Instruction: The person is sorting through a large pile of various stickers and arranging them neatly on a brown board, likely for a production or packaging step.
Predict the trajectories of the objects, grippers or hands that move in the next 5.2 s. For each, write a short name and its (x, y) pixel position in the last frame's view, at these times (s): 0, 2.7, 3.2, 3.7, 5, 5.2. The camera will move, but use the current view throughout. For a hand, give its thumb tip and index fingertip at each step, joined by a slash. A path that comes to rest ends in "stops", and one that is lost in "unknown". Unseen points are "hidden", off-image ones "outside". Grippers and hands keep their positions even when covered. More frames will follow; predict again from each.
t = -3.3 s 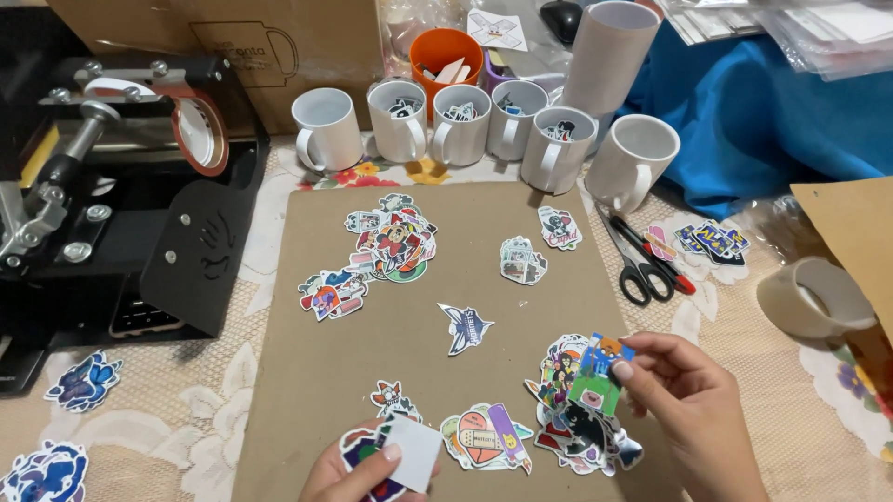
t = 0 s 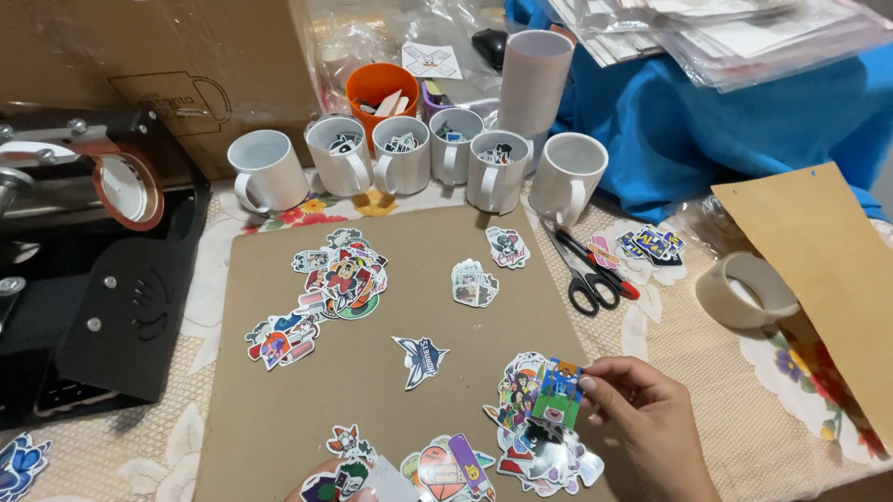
blue and green cartoon sticker: (560, 393) (510, 254) (242, 259) (225, 265) stops
pale pink square portrait sticker: hidden hidden hidden (343, 350) (294, 303) (337, 327)
Joker sticker: hidden hidden hidden (286, 351) (265, 355) (267, 360)
right hand: (584, 384)/(583, 376) (528, 241)/(518, 235) (253, 244)/(247, 235) (232, 223)/(238, 219) (315, 304)/(308, 320) (356, 321)/(346, 318)

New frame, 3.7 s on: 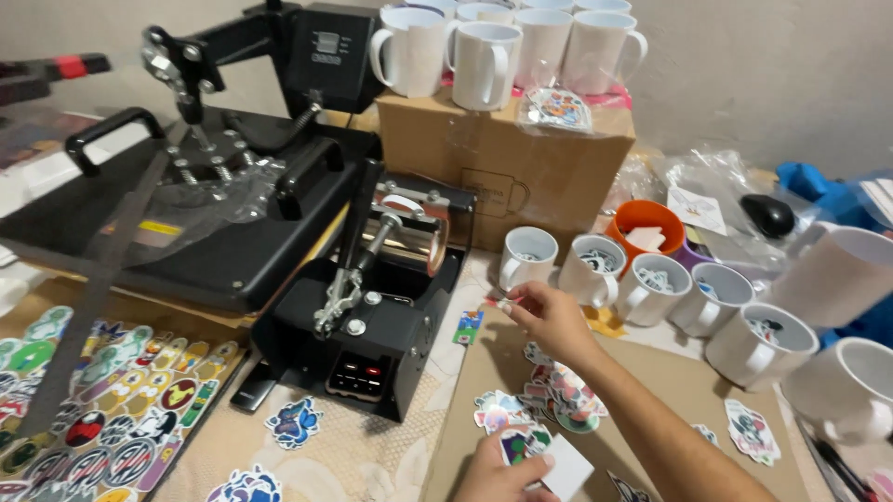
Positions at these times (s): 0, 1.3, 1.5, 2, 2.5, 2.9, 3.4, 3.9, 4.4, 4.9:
pale pink square portrait sticker: (564, 467) (560, 412) (585, 451) outside outside hidden hidden hidden hidden hidden
Joker sticker: (522, 445) (523, 448) (524, 453) (523, 458) (541, 461) (567, 485) outside outside stops
orange-haired character sticker: hidden hidden hidden hidden hidden hidden (556, 495) (566, 490) outside outside
left hand: (549, 456)/(532, 437) (513, 430)/(544, 422) (516, 431)/(543, 436) (522, 439)/(544, 441) (536, 456)/(559, 441) outside/(586, 480) outside (585, 499)/outside outside outside
right hand: (507, 308)/(510, 305) (583, 424)/(565, 432) (611, 457)/(593, 445) outside outside outside (618, 501)/(614, 498) outside outside outside

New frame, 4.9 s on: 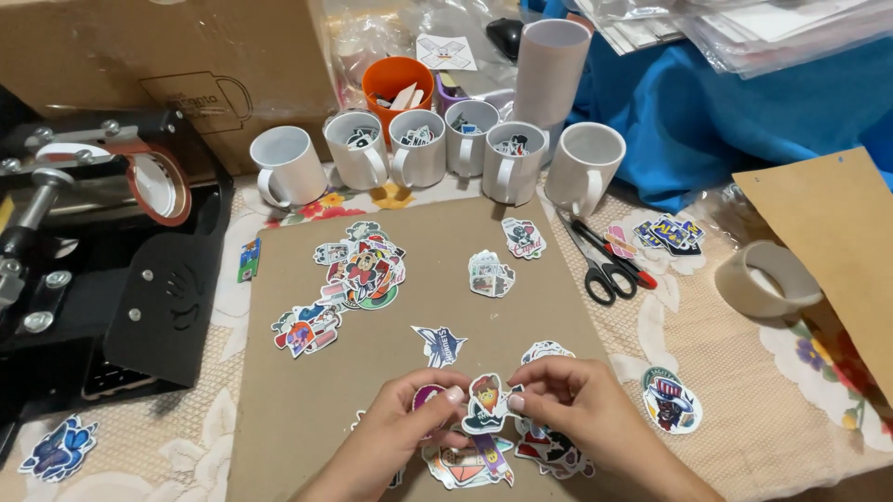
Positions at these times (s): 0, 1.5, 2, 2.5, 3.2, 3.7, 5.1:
orange-haired character sticker: (486, 403) (594, 406) (580, 397) (566, 389) hidden hidden hidden
purple heart sticker: (430, 402) (535, 413) (541, 403) stops
red and black cartoon character sticker: (370, 265) (370, 265) (370, 265) (370, 265) (370, 265) (369, 254) (560, 377)
left hand: (461, 392)/(478, 388) (547, 416)/(532, 411) (414, 378)/(416, 367) (368, 473)/(358, 435) (308, 355)/(318, 333) (319, 338)/(287, 302) (318, 339)/(293, 302)
right hand: (509, 404)/(508, 393) (603, 399)/(592, 388) (549, 409)/(561, 386) (441, 495)/(435, 469) (415, 356)/(407, 334) (360, 282)/(359, 246) (539, 355)/(547, 344)

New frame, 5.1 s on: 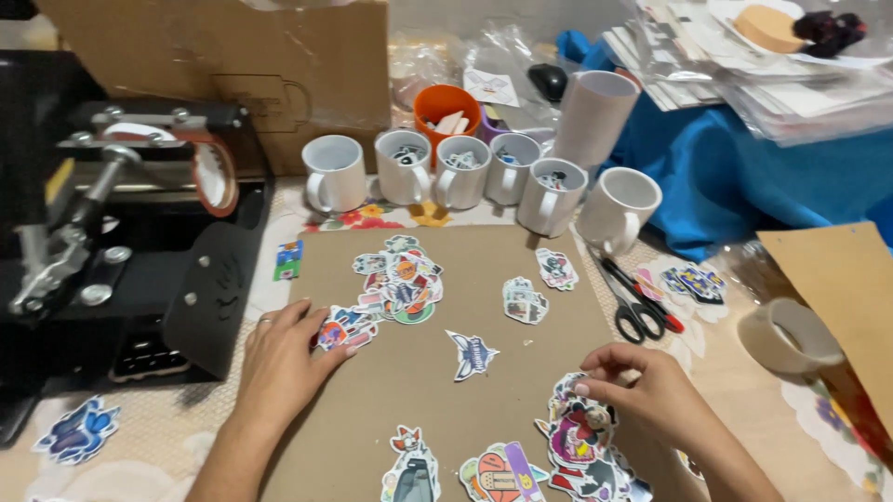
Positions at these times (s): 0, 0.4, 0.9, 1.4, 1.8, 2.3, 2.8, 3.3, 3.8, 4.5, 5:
blue Stitch sticker: hidden hidden hidden hidden (385, 342) (396, 348) (362, 360) outside outside stops
orange and purple sticker: (332, 335) (332, 335) (330, 338) (332, 326) (372, 322) (386, 325) (384, 314) (374, 322) (387, 320) (618, 414) hidden
dark red figure sticker: hidden hidden hidden (309, 329) (343, 322) (354, 331) (353, 324) (334, 336) (356, 340) (452, 374) (559, 391)
left hand: (352, 351)/(329, 311) (341, 365)/(322, 318) (327, 357)/(319, 330) (329, 346)/(311, 301) (359, 333)/(358, 314) (367, 333)/(371, 326) (365, 328)/(366, 321) (353, 336)/(352, 331) (370, 336)/(368, 324) (433, 365)/(451, 365) (558, 407)/(570, 397)
right hand: (577, 388)/(584, 378) (374, 342)/(370, 310) (348, 348)/(340, 313) (341, 335)/(334, 316) (363, 340)/(352, 318) (401, 350)/(396, 330) (372, 364)/(369, 350) outside (392, 321)/(394, 306) (635, 415)/(625, 401) (566, 394)/(563, 390)

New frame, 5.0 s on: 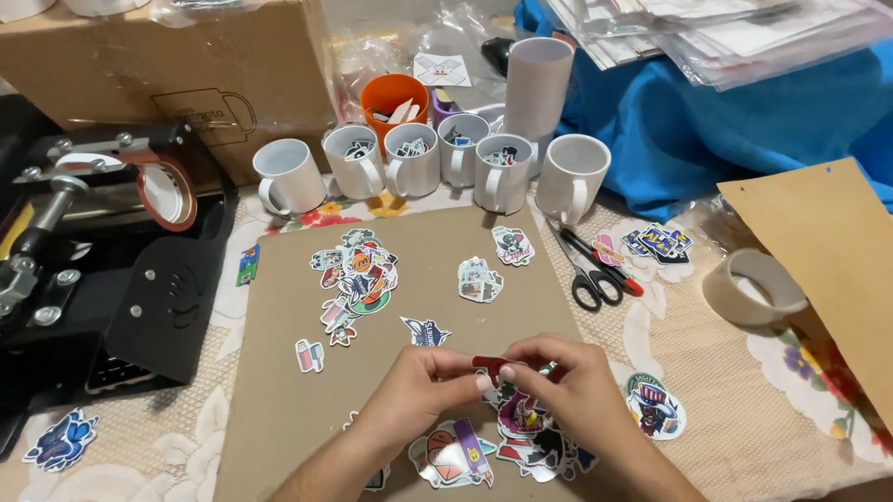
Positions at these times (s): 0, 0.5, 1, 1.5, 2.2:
dark red figure sticker: (490, 367) (551, 402) (508, 426) hidden hidden
pink cup sticker: (308, 356) (308, 356) (308, 356) (306, 360) (403, 275)
left hand: (490, 382)/(507, 371) (530, 418)/(534, 389) (287, 348)/(290, 330) (314, 375)/(300, 345) (337, 328)/(321, 307)
right hand: (505, 369)/(504, 365) (572, 399)/(563, 395) (451, 374)/(439, 349) (329, 368)/(321, 334) (399, 286)/(394, 285)

